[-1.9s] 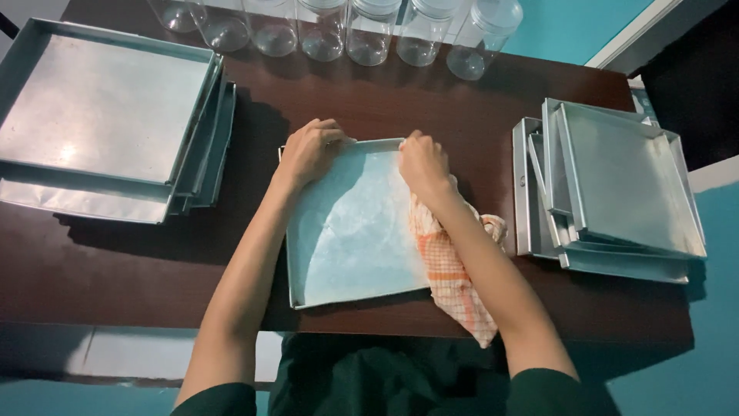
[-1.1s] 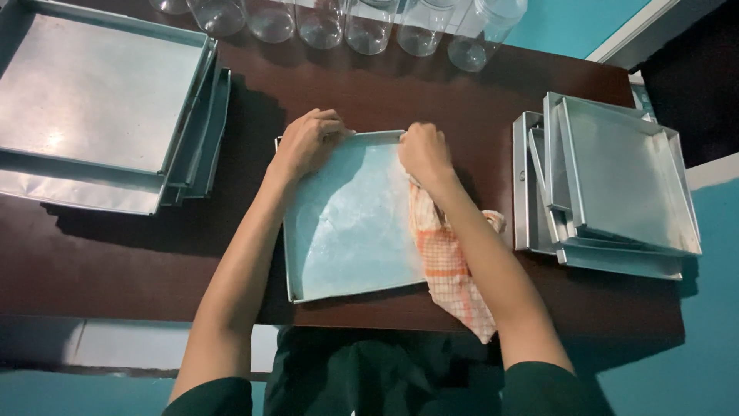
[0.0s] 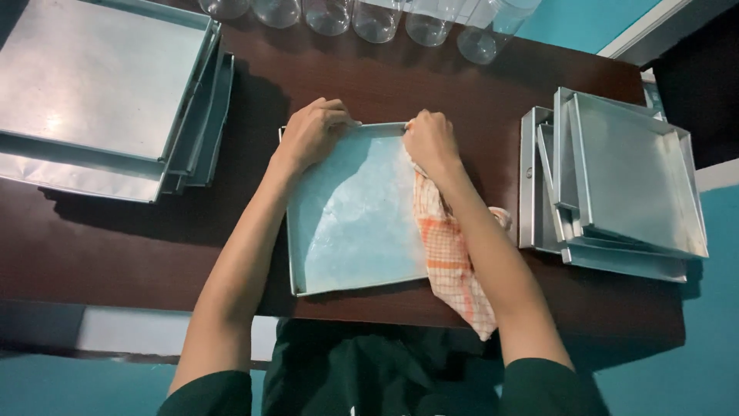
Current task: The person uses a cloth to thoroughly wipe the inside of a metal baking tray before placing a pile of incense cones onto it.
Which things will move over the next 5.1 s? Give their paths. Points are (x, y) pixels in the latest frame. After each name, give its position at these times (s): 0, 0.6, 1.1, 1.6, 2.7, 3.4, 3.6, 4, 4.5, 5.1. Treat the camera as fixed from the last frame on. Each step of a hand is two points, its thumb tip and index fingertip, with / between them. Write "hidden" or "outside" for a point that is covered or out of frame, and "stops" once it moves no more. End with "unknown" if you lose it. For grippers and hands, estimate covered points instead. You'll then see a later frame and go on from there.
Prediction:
square metal baking tray: (354, 207) (359, 199) (338, 195) (339, 187) (341, 189) (340, 188) (341, 186) (342, 190) stops
orange and white checked cloth: (451, 250) (452, 248) (458, 259) (457, 260) (456, 268) (459, 267) (458, 261) (452, 249) (450, 248) (447, 241)
left hand: (348, 122)/(352, 128) (311, 109)/(321, 92) (323, 107)/(330, 105) (312, 123)/(319, 114) (324, 123)/(334, 120) (326, 120)/(335, 124) (324, 120)/(335, 122) (329, 126)/(334, 127) stops
right hand: (419, 127)/(420, 130) (438, 139)/(438, 144) (444, 186)/(460, 186) (437, 192)/(444, 190) (430, 212)/(437, 201) (421, 187)/(430, 180) (420, 165)/(428, 168) (416, 134)/(431, 112) (418, 157)/(438, 122) (412, 120)/(429, 83)

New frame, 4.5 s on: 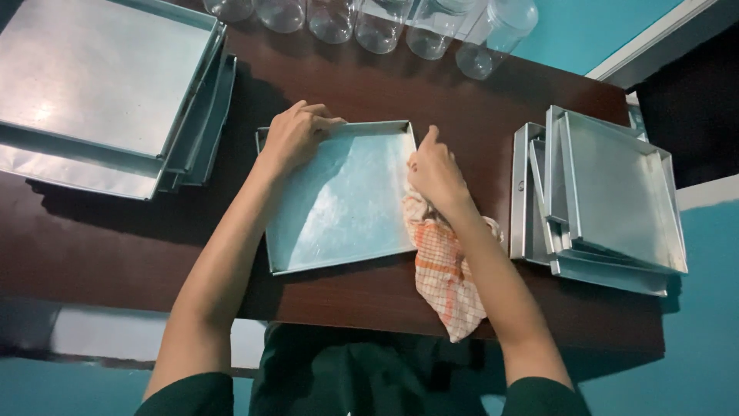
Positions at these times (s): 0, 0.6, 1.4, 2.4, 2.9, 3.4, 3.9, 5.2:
orange and white checked cloth: (445, 257) (442, 250) (456, 267) (446, 263) (441, 251) (439, 254) (452, 278) (440, 254)
right hand: (416, 166)/(436, 134) (411, 130)/(429, 95) (427, 216)/(443, 179) (414, 154)/(433, 120) (418, 143)/(425, 136) (415, 132)/(420, 143) (431, 213)/(436, 222) (422, 144)/(421, 154)

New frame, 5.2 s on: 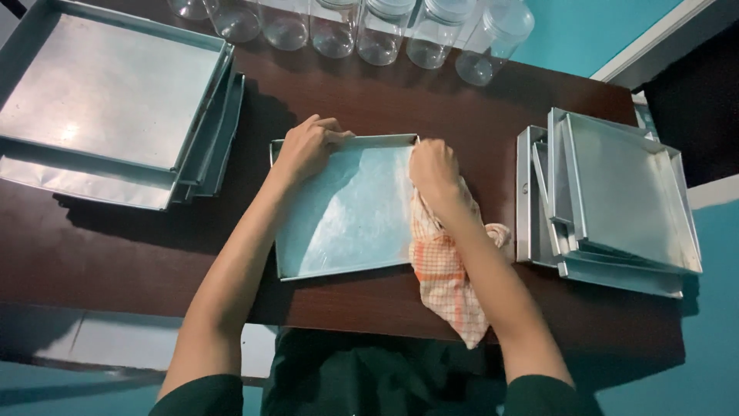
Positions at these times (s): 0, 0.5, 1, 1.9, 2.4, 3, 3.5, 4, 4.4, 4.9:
orange and white checked cloth: (446, 259) (459, 278) (456, 276) (451, 259) (446, 256) (446, 255) (445, 252) (441, 247) (436, 234) (440, 246)
right hand: (424, 151)/(424, 161) (437, 221)/(440, 229) (423, 196)/(429, 199) (408, 183)/(392, 167) (385, 187)/(372, 188) (398, 179)/(388, 159) (394, 153)/(391, 156) (406, 143)/(405, 151) (370, 147)/(372, 154) (417, 169)/(411, 175)

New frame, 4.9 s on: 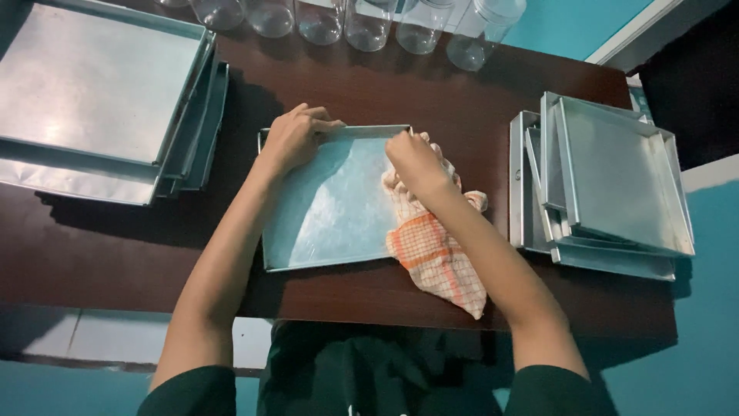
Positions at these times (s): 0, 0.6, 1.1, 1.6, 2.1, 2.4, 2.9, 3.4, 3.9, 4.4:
orange and white checked cloth: (433, 233) (438, 238) (438, 234) (431, 233) (425, 232) (420, 230) (417, 229) (419, 228) (424, 232) (422, 233)
right hand: (408, 156)/(402, 163) (391, 252)/(385, 240) (392, 241)/(377, 231) (378, 241)/(368, 245) (392, 247)/(364, 249) (355, 237)/(344, 243) (352, 252)/(342, 256) (343, 242)/(327, 219) (363, 245)/(336, 240) (355, 198)/(341, 184)

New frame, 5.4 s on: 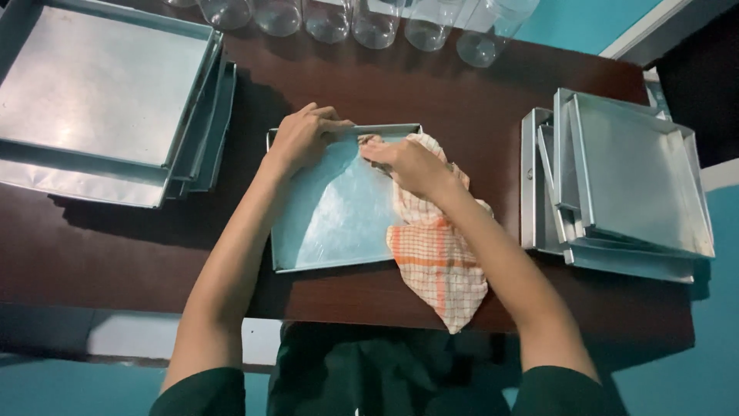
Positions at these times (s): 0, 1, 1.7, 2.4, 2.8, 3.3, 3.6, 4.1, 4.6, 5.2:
square metal baking tray: (349, 196) (349, 200) (349, 198) (348, 198) (350, 200) (349, 200) (351, 197) (351, 197) (360, 195) (377, 179)
orange and white checked cloth: (434, 236) (431, 235) (432, 235) (431, 237) (438, 236) (438, 238) (438, 242) (438, 241) (440, 255) (448, 268)
left hand: (337, 134)/(343, 137) (338, 134)/(346, 134) (339, 137)/(342, 139) (337, 137)/(345, 138) (340, 135)/(344, 138) (341, 135)/(344, 137) (341, 134)/(345, 137) (342, 133)/(345, 138) (335, 131)/(336, 127) (313, 124)/(321, 120)
right hand: (386, 164)/(364, 155) (373, 136)/(367, 136) (365, 139)/(361, 131) (374, 135)/(370, 127) (398, 135)/(405, 133) (400, 137)/(403, 131) (423, 154)/(435, 159) (423, 137)/(429, 146) (443, 178)/(446, 184) (493, 201)/(498, 200)

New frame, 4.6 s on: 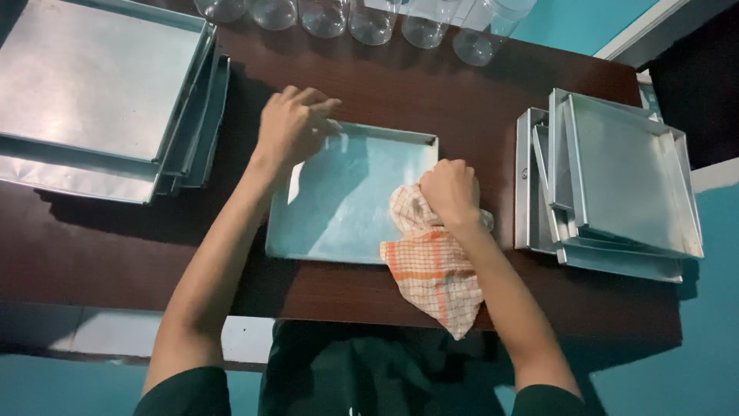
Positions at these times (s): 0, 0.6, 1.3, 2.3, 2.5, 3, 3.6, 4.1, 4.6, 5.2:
square metal baking tray: (354, 193) (372, 177) (340, 181) (343, 180) (341, 181) (340, 181) (342, 180) (350, 183) (363, 181) (367, 177)
orange and white checked cloth: (434, 254) (443, 267) (437, 267) (423, 228) (423, 229) (429, 260) (427, 225) (422, 233) (431, 239) (431, 239)
left hand: (330, 129)/(331, 124) (307, 121)/(316, 117) (297, 102)/(319, 102) (313, 100)/(321, 107) (310, 100)/(320, 98) (308, 101)/(321, 98) (311, 102)/(321, 99) (315, 101)/(326, 82) (300, 109)/(305, 97) (315, 116)/(321, 90)
right hand: (437, 177)/(440, 184) (488, 200)/(492, 199) (406, 216)/(406, 219) (403, 112)/(407, 86) (404, 129)/(413, 101) (413, 226)/(413, 191) (404, 112)/(411, 86) (386, 149)/(390, 123) (388, 173)/(390, 162) (397, 157)/(389, 139)

